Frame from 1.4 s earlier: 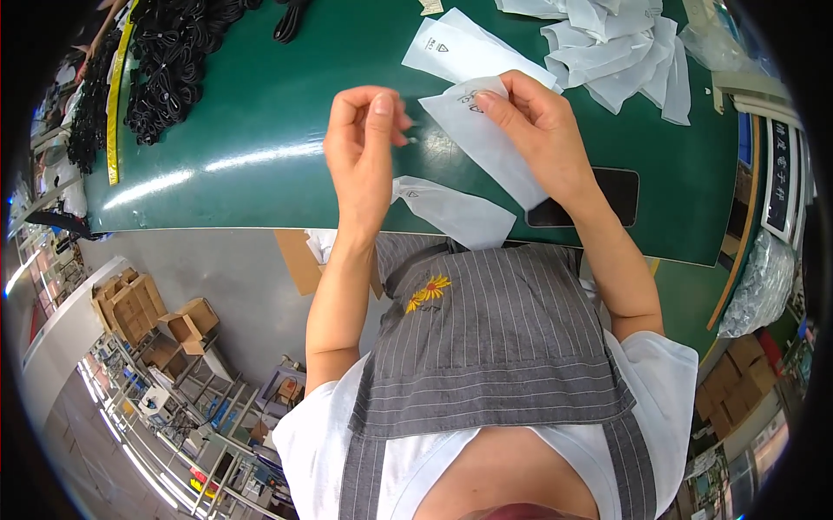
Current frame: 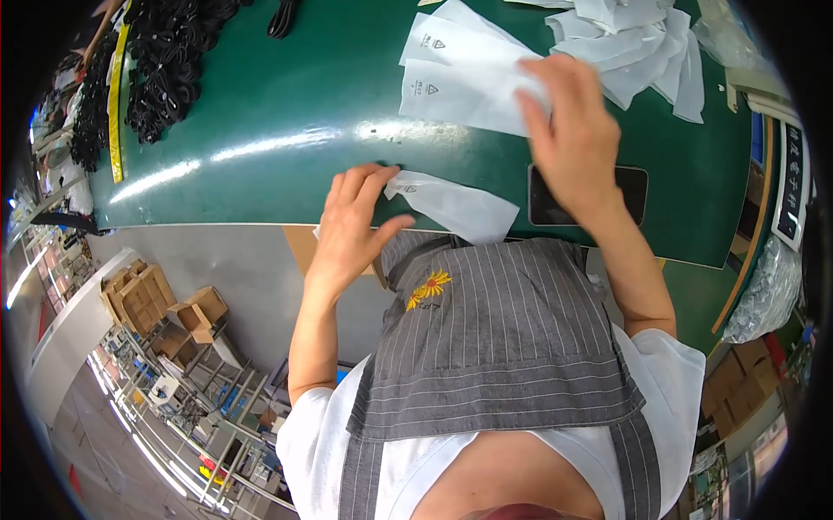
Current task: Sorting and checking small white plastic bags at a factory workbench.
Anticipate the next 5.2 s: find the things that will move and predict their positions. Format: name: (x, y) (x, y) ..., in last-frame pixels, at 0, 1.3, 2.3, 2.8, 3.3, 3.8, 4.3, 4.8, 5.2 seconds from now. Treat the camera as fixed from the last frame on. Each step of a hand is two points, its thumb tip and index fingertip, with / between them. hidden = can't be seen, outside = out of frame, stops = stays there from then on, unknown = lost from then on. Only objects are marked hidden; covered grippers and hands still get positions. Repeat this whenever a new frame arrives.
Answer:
small white plastic bag: (471, 99) (442, 94) hidden hidden hidden hidden hidden hidden hidden
small white plastic bag: (456, 207) (460, 186) (478, 113) (503, 80) hidden hidden hidden (289, 120) (353, 74)
bunch of crumpled white plastic bags: hidden hidden hidden hidden hidden (356, 198) (322, 211) (256, 260) (297, 115)
left hand: (398, 196)/(397, 168) (415, 141)/(404, 140) (419, 90)/(406, 89) (359, 75)/(334, 61) (344, 214)/(328, 205) (358, 187)/(358, 181) (333, 227)/(320, 225) (267, 260)/(257, 247) (303, 119)/(302, 98)
right hand: (506, 102)/(517, 81) (441, 133)/(448, 120) (498, 99)/(508, 85) (493, 47)/(459, 21) (274, 150)/(253, 142) (273, 199)/(264, 183) (269, 190)/(251, 181) (283, 180)/(255, 179) (371, 119)/(350, 102)

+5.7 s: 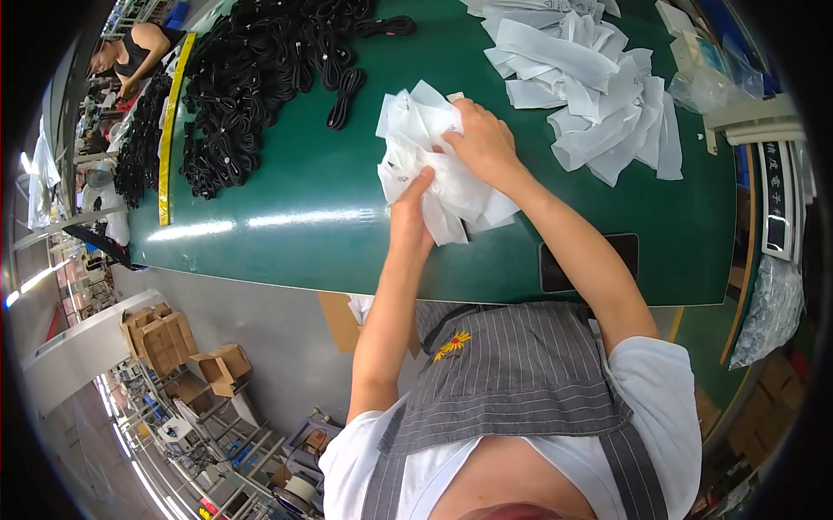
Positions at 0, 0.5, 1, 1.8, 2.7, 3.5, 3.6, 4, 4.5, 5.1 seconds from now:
small white plastic bag: (458, 183) (520, 198) (528, 194) stops
stack of flat white plastic bags: (471, 162) (503, 169) (494, 177) stops
bunch of crumpled white plastic bags: (423, 166) (421, 150) (395, 184) (460, 199) (425, 228) (411, 231) (407, 232) (411, 249) (442, 249) (451, 252)
small white plastic bag: hidden hidden hidden hidden (475, 207) (478, 213) (472, 212) (489, 245) (508, 233) (508, 233)
left hand: (429, 170)/(425, 147) (434, 149)/(428, 129) (402, 182)/(425, 162) (470, 224)/(464, 202) (443, 209)/(442, 200) (415, 212)/(429, 203) (411, 214)/(424, 204) (415, 235)/(412, 222) (446, 233)/(459, 212) (460, 245)/(458, 223)
right hand: (450, 132)/(460, 101) (494, 157)/(491, 120) (561, 68)/(561, 35) (540, 188)/(531, 156) (472, 181)/(461, 188) (494, 216)/(489, 206) (498, 236)/(496, 225) (522, 249)/(521, 247) (546, 235)/(556, 233) (465, 220)/(469, 203)

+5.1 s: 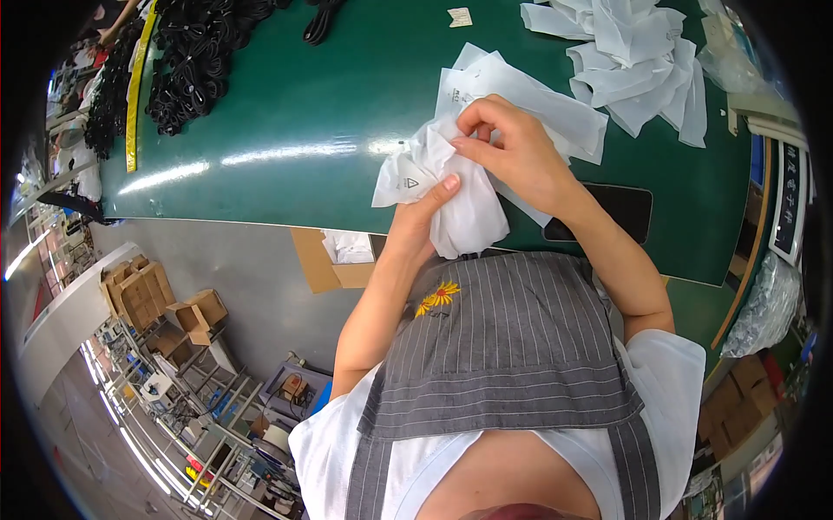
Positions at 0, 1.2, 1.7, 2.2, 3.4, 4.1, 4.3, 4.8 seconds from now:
bunch of crumpled white plastic bags: (440, 185) (407, 186) (385, 186) (386, 178) (401, 175) (416, 190) (424, 197) (408, 183)
small white plastic bag: hidden (504, 205) (480, 184) (483, 196) (481, 168) (472, 138) stops
left hand: (452, 177)/(450, 153) (414, 158)/(407, 146) (413, 150)/(411, 135) (407, 138)/(410, 142) (439, 153)/(438, 151) (443, 170)/(438, 114) (442, 189)/(445, 114) (445, 167)/(454, 148)
right hand: (461, 146)/(466, 127) (483, 137)/(485, 146) (450, 131)/(464, 130) (461, 140)/(457, 107) (480, 155)/(472, 115) (487, 175)/(497, 139) (446, 177)/(452, 155) (463, 161)/(462, 181)

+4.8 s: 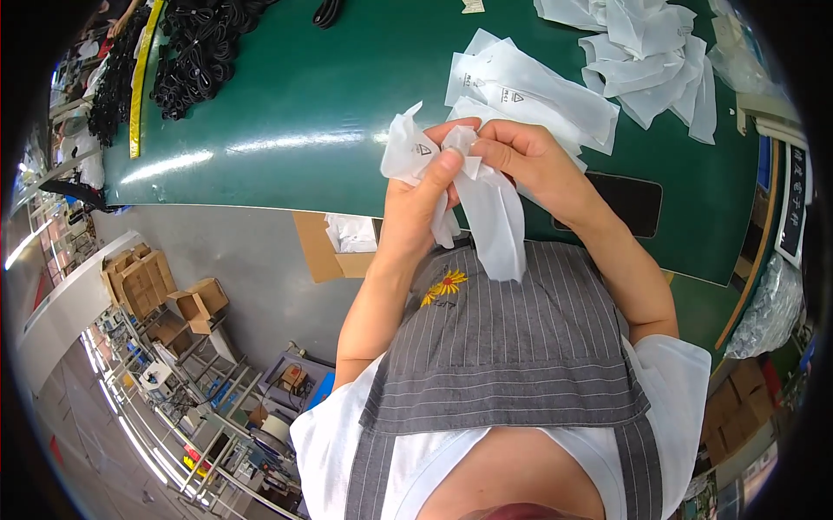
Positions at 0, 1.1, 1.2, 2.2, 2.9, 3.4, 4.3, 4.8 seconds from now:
bunch of crumpled white plastic bags: (419, 162) (414, 146) (406, 149) hidden hidden hidden hidden hidden
small white plastic bag: (488, 201) (479, 183) (478, 183) (492, 164) (494, 151) (475, 124) stops
small white plastic bag: hidden hidden hidden (546, 228) (546, 228) (507, 192) (525, 212) (525, 212)
small white plastic bag: hidden hidden hidden (445, 167) (419, 171) (425, 195) (482, 158) (496, 172)
left hand: (457, 146)/(466, 129) (442, 122)/(456, 126) (442, 120)/(456, 127) (470, 138)/(462, 114) (453, 163)/(453, 151) (449, 165)/(442, 157) (467, 158)/(451, 111) (500, 185)/(484, 138)
right hand: (476, 142)/(474, 164) (500, 143)/(503, 139) (497, 146)/(502, 143) (497, 136)/(496, 129) (542, 169)/(538, 149) (543, 208)/(543, 191) (508, 166)/(513, 151) (517, 147)/(518, 150)

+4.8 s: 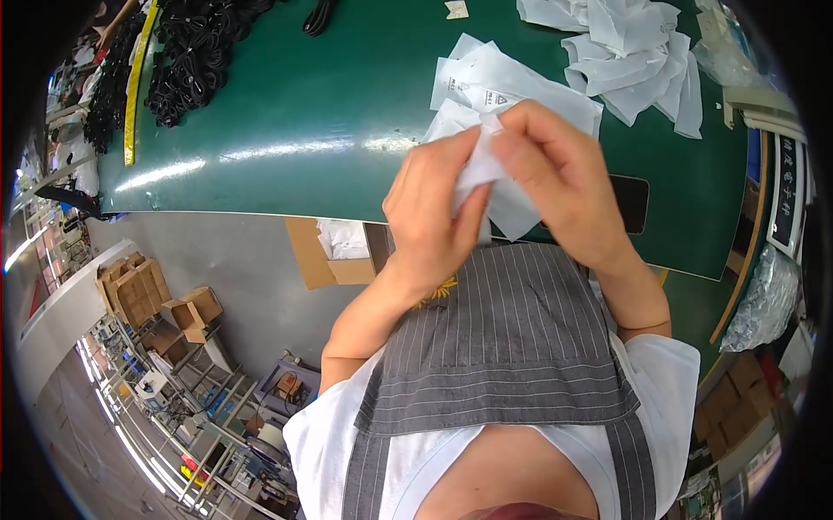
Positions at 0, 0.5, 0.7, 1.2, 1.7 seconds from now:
small white plastic bag: (482, 166) (481, 202) (454, 190) (465, 187) (480, 184)
left hand: (486, 181)/(469, 134) (428, 148)/(432, 135) (395, 137)/(410, 144) (390, 132)/(387, 114) (421, 122)/(423, 127)
right hand: (500, 140)/(502, 145) (474, 120)/(469, 120) (482, 102)/(471, 112) (464, 168)/(463, 158) (523, 187)/(527, 190)

